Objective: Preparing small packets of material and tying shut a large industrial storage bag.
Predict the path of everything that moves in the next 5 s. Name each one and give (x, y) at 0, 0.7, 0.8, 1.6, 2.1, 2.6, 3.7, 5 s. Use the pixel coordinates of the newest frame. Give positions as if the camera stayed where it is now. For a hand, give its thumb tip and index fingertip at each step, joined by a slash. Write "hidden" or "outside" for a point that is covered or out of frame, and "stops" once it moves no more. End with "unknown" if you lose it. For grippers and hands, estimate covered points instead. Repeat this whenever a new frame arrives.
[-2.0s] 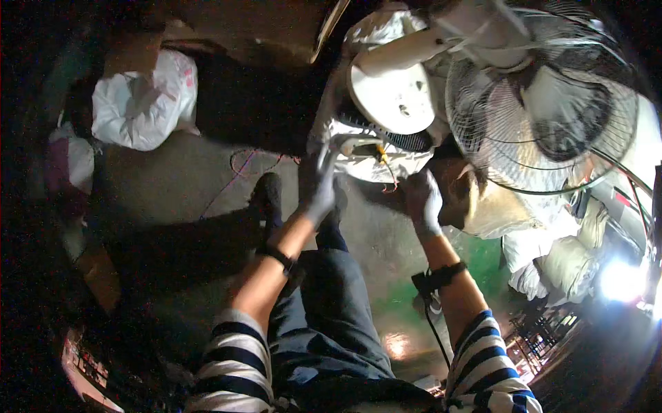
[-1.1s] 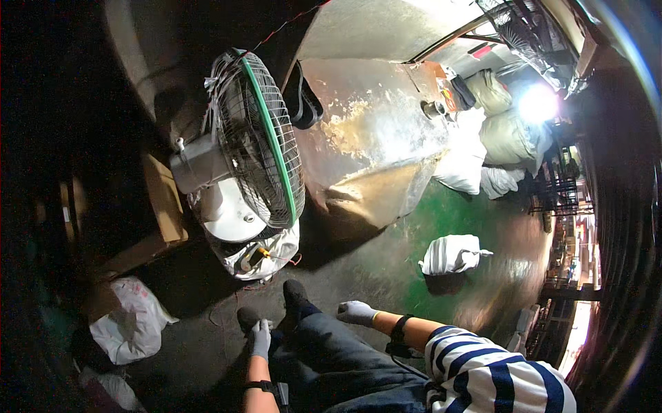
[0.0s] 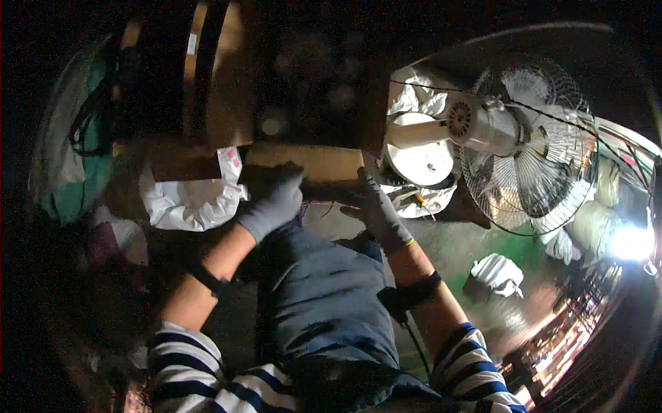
right hand: (359, 183)/(349, 178) (356, 190)/(353, 184) (352, 192)/(353, 185) (340, 195)/(358, 181) (352, 172)/(355, 168) (240, 130)/(239, 132) (293, 171)/(295, 155) (359, 241)/(364, 233)

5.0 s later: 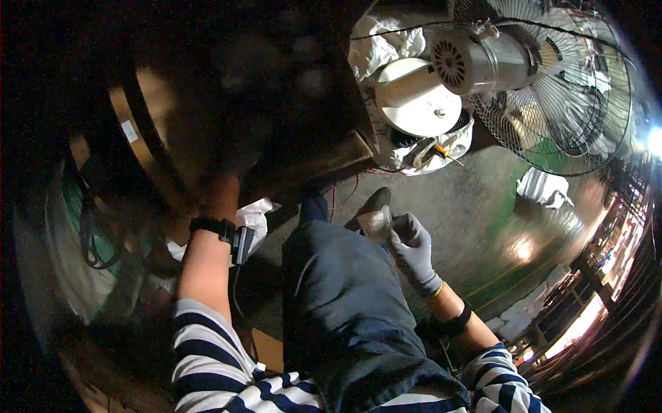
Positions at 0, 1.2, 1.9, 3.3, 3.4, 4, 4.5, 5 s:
white plastic bottle: hidden (428, 314) (563, 208) (554, 123) (555, 125) (555, 125) (558, 128) (557, 131)
small clear packet of white powder: (374, 224) (455, 316) (514, 286) (549, 142) stops
left hand: (290, 84)/(275, 66) (443, 363)/(427, 379) (571, 215)/(573, 201) (558, 126)/(559, 122) (558, 127)/(560, 123) (557, 119)/(559, 116) (546, 118)/(543, 118) (552, 119)/(552, 123)
right hand: (388, 233)/(390, 222) (443, 312)/(442, 316) (504, 286)/(502, 289) (539, 142)/(537, 143) (539, 140)/(537, 141) (561, 133)/(562, 133) (562, 130)/(564, 129) (570, 135)/(569, 137)

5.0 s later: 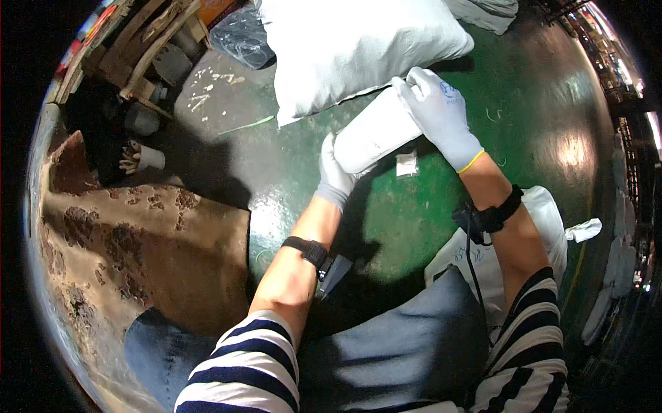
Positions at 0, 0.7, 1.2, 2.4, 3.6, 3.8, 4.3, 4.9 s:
white plastic bottle: (376, 131) (368, 136) (382, 116) (373, 118) stops
small clear packet of white powder: (407, 163) (407, 163) (407, 163) (407, 163) (407, 163) (407, 163) (412, 165) (387, 165)
red-handled scissors: hidden hidden hidden hidden hidden hidden (179, 46) (364, 232)
left hand: (330, 131)/(356, 127) (337, 139)/(362, 138) (386, 131)/(359, 102) (389, 131)/(368, 87) unknown
right hand: (399, 88)/(414, 89) (388, 112)/(394, 100) (379, 103)/(405, 90) (385, 111)/(384, 98) (451, 120)/(462, 122) (467, 100)/(469, 100) (418, 152)/(423, 144) (393, 168)/(400, 160)

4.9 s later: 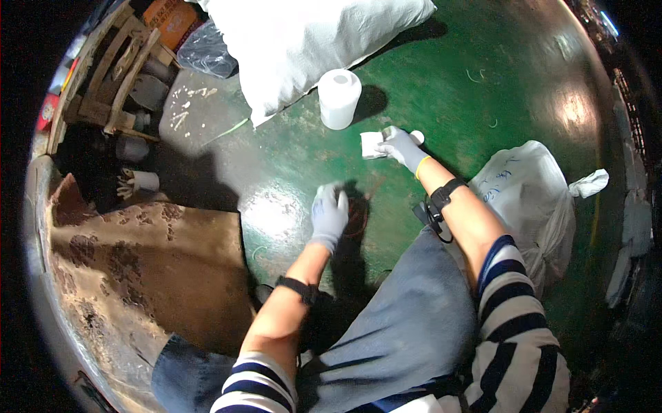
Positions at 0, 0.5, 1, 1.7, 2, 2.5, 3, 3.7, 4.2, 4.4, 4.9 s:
small clear packet of white powder: (372, 145) (357, 155) (345, 158) (300, 151) (286, 154) (273, 158) (269, 156) (301, 154) (298, 154) (288, 138) (331, 55)
red-handled scissors: (355, 215) (364, 215) (364, 215) (366, 215) (368, 213) (332, 206) (334, 170) (333, 173) (350, 169) (358, 188) (371, 182)
left hand: (347, 197)/(343, 186) (340, 149)/(347, 143) (325, 146)/(333, 138) (281, 157)/(289, 145) (269, 161)/(277, 148) (261, 166)/(268, 151) (254, 157)/(256, 143) (287, 148)/(294, 136) (285, 156)/(291, 145) (276, 146)/(281, 136) (302, 81)/(308, 58)
right hand: (381, 147)/(388, 137) (364, 147)/(367, 140) (350, 147)/(351, 150) (364, 232)/(362, 229) (364, 216)/(381, 199) (350, 221)/(344, 193) (327, 170)/(332, 166) (327, 172)/(340, 163) (346, 175)/(364, 161) (353, 180)/(363, 163) (339, 71)/(341, 66)

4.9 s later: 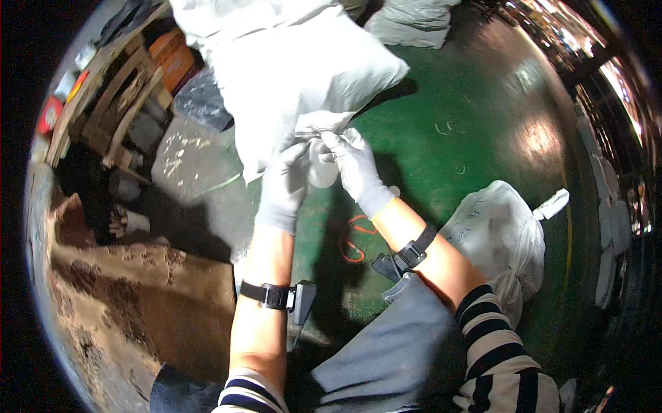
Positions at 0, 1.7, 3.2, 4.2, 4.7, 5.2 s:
small clear packet of white powder: (322, 124) (352, 135) (339, 130) stops
left hand: (294, 145)/(297, 123) (338, 126)/(338, 121) (326, 128)/(323, 125) (323, 131)/(317, 131) stops
right hand: (323, 135)/(325, 130) (345, 148)/(349, 138) (350, 145)/(356, 142) (351, 138)/(353, 139) (350, 138)/(354, 133) (350, 138)/(352, 132)

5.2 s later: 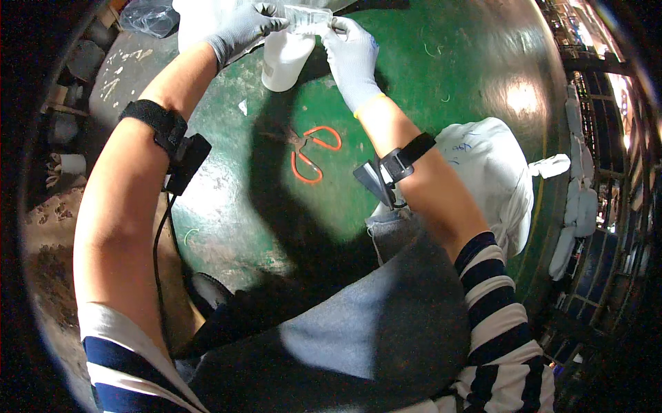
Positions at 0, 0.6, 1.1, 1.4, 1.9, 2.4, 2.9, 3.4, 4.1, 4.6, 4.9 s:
small clear packet of white powder: (307, 20) (303, 21) (298, 23) (299, 21) (295, 23) (296, 22) (296, 22) (294, 21) (214, 37) (162, 118) (169, 123)
small white bottle cap: (365, 103) (365, 103) (365, 103) (365, 103) (365, 103) (365, 103) (365, 103) (365, 103) (365, 103) (366, 86) (367, 77)
left hand: (287, 23)/(277, 28) (285, 27)/(273, 33) (286, 28)/(279, 33) (284, 28)/(277, 33) (223, 23)/(233, 7) (278, 22)/(285, 6) (282, 30)/(277, 26) (286, 31)/(288, 28) (240, 27)/(240, 23) (192, 102)/(167, 90) (297, 79)/(266, 41)
right hand: (320, 31)/(324, 25) (320, 30)/(325, 22) (318, 28)/(323, 21) (319, 26)/(324, 20) (315, 26)/(319, 20) (318, 28)/(320, 25) (312, 26)/(312, 18) (326, 27)/(334, 4) (333, 99)/(338, 89) (350, 106)/(355, 84) (356, 87)/(357, 79)

